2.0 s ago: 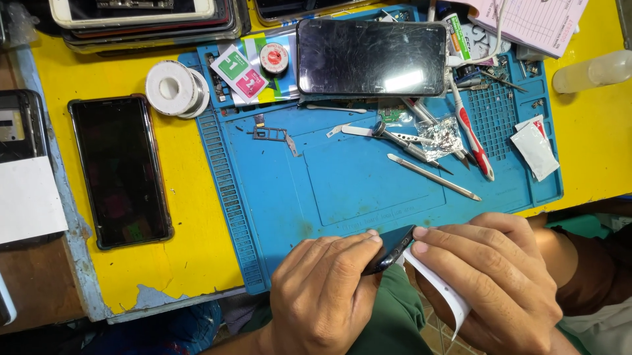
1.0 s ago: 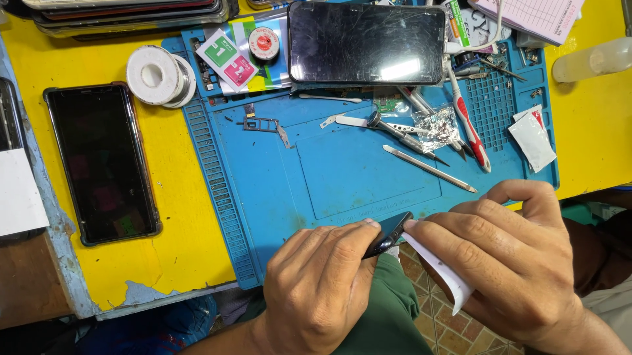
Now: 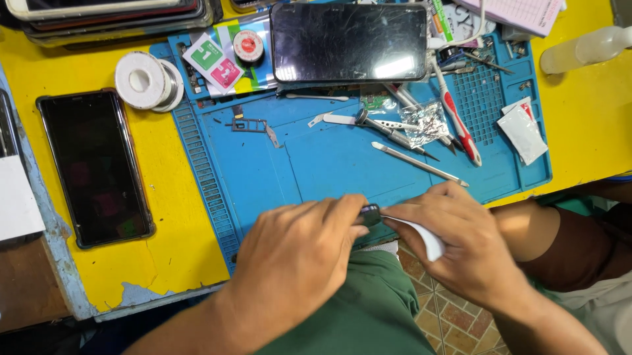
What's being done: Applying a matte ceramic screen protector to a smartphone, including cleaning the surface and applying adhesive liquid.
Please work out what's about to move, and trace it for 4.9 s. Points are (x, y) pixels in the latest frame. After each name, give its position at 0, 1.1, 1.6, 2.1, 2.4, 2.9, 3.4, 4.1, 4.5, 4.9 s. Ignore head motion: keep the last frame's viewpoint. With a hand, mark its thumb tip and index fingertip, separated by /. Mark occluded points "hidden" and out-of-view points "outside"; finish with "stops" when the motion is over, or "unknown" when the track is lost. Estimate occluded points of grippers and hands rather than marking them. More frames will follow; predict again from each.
dark blue smartphone: (366, 215) (359, 207) (332, 200) (309, 199) (318, 185) (323, 181) (324, 180) (321, 192) (347, 196) (359, 211)
white Ceramic Matte card: (423, 237) (399, 232) (400, 198) (378, 166) (380, 158) (376, 151) (378, 153) (397, 175) (407, 188) (410, 221)
clear plastic squeeze bottle: (583, 50) (583, 50) (583, 50) (608, 69) (407, 200) (399, 204) (398, 206) (596, 78) (577, 69) (577, 69)
left hand: (362, 229)/(355, 217) (337, 215)/(339, 216) (344, 213)/(328, 186) (320, 194)/(319, 163) (319, 190)/(317, 162) (319, 192)/(321, 163) (320, 193)/(321, 164) (327, 203)/(330, 166) (344, 215)/(351, 178) (349, 223)/(352, 204)
right hand: (390, 227)/(384, 213) (371, 219)/(370, 216) (418, 204)/(430, 163) (570, 73)/outside (393, 218)/(403, 173) (384, 217)/(382, 178) (385, 217)/(384, 180) (573, 78)/outside (583, 86)/outside (401, 238)/(392, 208)

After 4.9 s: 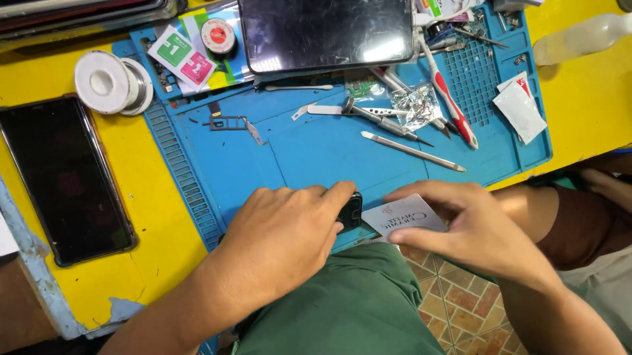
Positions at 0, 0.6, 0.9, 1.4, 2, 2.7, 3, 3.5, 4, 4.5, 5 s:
dark blue smartphone: (350, 211) (359, 214) (361, 215) (364, 213) (365, 214) (357, 214) (357, 211) (335, 210) (317, 203) (326, 202) (323, 203)
white Ceramic Matte card: (403, 218) (398, 223) (400, 226) (401, 228) (398, 228) (395, 224) (415, 220) (408, 221) (469, 215) (447, 218) (432, 217)
left hand: (339, 225)/(342, 204) (324, 226)/(346, 211) (330, 227)/(343, 216) (330, 233)/(346, 216) (333, 230)/(351, 209) (335, 228)/(348, 204) (349, 225)/(360, 196) (336, 219)/(337, 187) (329, 219)/(308, 184) (336, 213)/(314, 184) (333, 212)/(312, 185)
right hand: (394, 236)/(384, 205) (370, 231)/(364, 223) (370, 233)/(364, 222) (371, 232)/(365, 223) (369, 232)/(363, 227) (366, 230)/(361, 229) (375, 229)/(369, 224) (367, 220)/(365, 219) (391, 218)/(386, 190) (399, 215)/(387, 196) (407, 206)/(379, 197)

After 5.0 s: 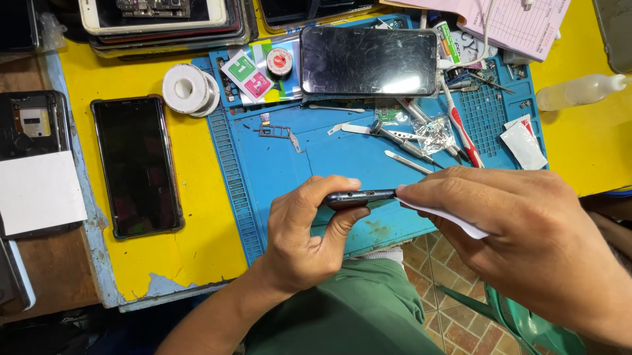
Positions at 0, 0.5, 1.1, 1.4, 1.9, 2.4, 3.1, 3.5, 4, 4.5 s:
dark blue smartphone: (357, 200) (342, 198) (344, 196) (354, 200) (374, 206) hidden hidden hidden hidden hidden
white Ceramic Matte card: (446, 217) (436, 214) (438, 209) (437, 213) (441, 220) (444, 223) (451, 236) (451, 231) (437, 216) (431, 230)
left hand: (364, 209)/(351, 184) (348, 207)/(331, 182) (374, 206)/(356, 203) (375, 204)/(362, 212) (380, 220)/(370, 204) (355, 183)/(354, 202) (370, 192)/(374, 219) (362, 181)/(385, 197) (353, 188)/(369, 169) (355, 208)/(377, 175)
right hand: (426, 208)/(405, 198) (395, 209)/(388, 194) (394, 206)/(386, 192) (398, 208)/(387, 201) (400, 211)/(390, 207) (398, 213)/(394, 206) (414, 208)/(404, 214) (401, 207)/(401, 204) (395, 204)/(388, 196) (395, 208)/(391, 204)

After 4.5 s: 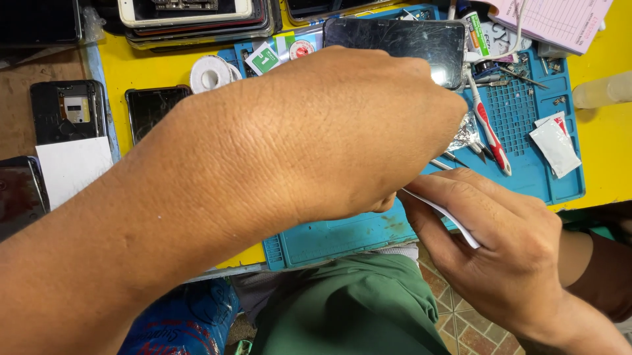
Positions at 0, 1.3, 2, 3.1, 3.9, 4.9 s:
dark blue smartphone: hidden hidden hidden (330, 191) (327, 169) (340, 239)
white Ceramic Matte card: (444, 214) (440, 209) (423, 204) (430, 164) (389, 79) (374, 147)
clear plastic squeeze bottle: (602, 92) (602, 92) (602, 92) (602, 92) (602, 92) (402, 199)
left hand: (368, 189)/(392, 158) (355, 179)/(339, 158) (360, 192)/(340, 172) (357, 171)/(352, 176) (330, 147)/(350, 127) (287, 208)/(357, 195)
right hand: (408, 191)/(405, 187) (405, 191)/(396, 179) (417, 199)/(394, 180) (406, 175)/(404, 159) outside (402, 213)/(396, 176)

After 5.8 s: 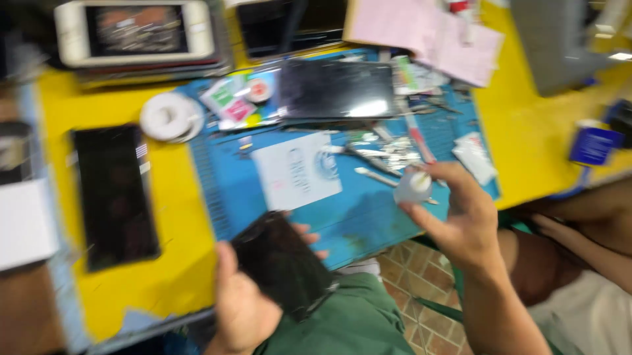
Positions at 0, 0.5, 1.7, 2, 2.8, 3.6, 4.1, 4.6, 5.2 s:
dark blue smartphone: (282, 264) (298, 225) (328, 224) (321, 217) (337, 226) (350, 211) (332, 201) (337, 219) (351, 216)
white Ceramic Matte card: (297, 170) (382, 205) (417, 252) (407, 240) (410, 262) (412, 243) (400, 237) (395, 259) (396, 261)
clear plastic squeeze bottle: (413, 187) (511, 111) (533, 116) stops
left hand: (225, 245)/(286, 219) (324, 235)/(325, 204) (347, 233)/(346, 212) (342, 228)/(340, 206) (338, 232)/(344, 235) (350, 209)/(350, 215) (334, 201)/(349, 199) (338, 215)/(353, 219) (334, 216)/(347, 221)
right hand: (409, 201)/(429, 172) (494, 116)/(536, 104) (400, 222)/(377, 225) (412, 215)/(371, 216) (385, 240)/(367, 231) (382, 226)/(371, 215) (361, 217)/(372, 203) (362, 232)/(374, 219) (366, 235)/(366, 224)

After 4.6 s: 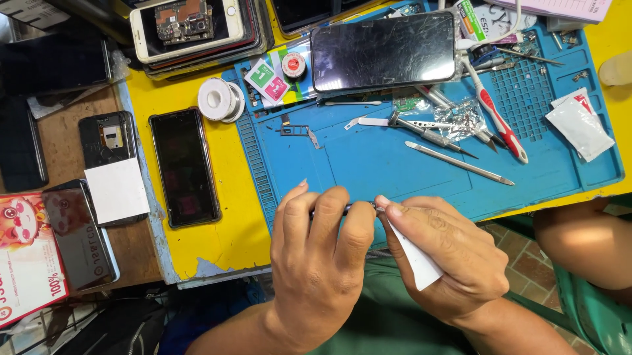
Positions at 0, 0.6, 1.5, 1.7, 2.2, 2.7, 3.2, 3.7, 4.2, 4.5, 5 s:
dark blue smartphone: (348, 208) (364, 206) (364, 194) (362, 184) (357, 161) (352, 140) (356, 197) (353, 218) (358, 216) stops
white Ceramic Matte card: (415, 256) (411, 259) (419, 213) (424, 208) (424, 152) (414, 145) (430, 229) (462, 247) (445, 266) (429, 268) (422, 270)
left hand: (353, 203)/(363, 210) (348, 203)/(357, 211) (344, 185)/(354, 188) (337, 192)/(356, 194) (341, 153)/(352, 149) (348, 139)/(343, 128) (351, 209)/(366, 215) (380, 226)/(361, 241) (360, 231)/(365, 250) (349, 240)/(364, 251) (356, 230)/(362, 248)
right hand: (382, 222)/(392, 210) (381, 227)/(380, 215) (379, 206)/(377, 193) (375, 208)/(376, 194) (380, 159)/(381, 148) (376, 147)/(375, 135) (398, 226)/(388, 205) (418, 241)/(415, 216) (466, 284)/(424, 254) (454, 289)/(418, 256) (437, 287)/(413, 258)

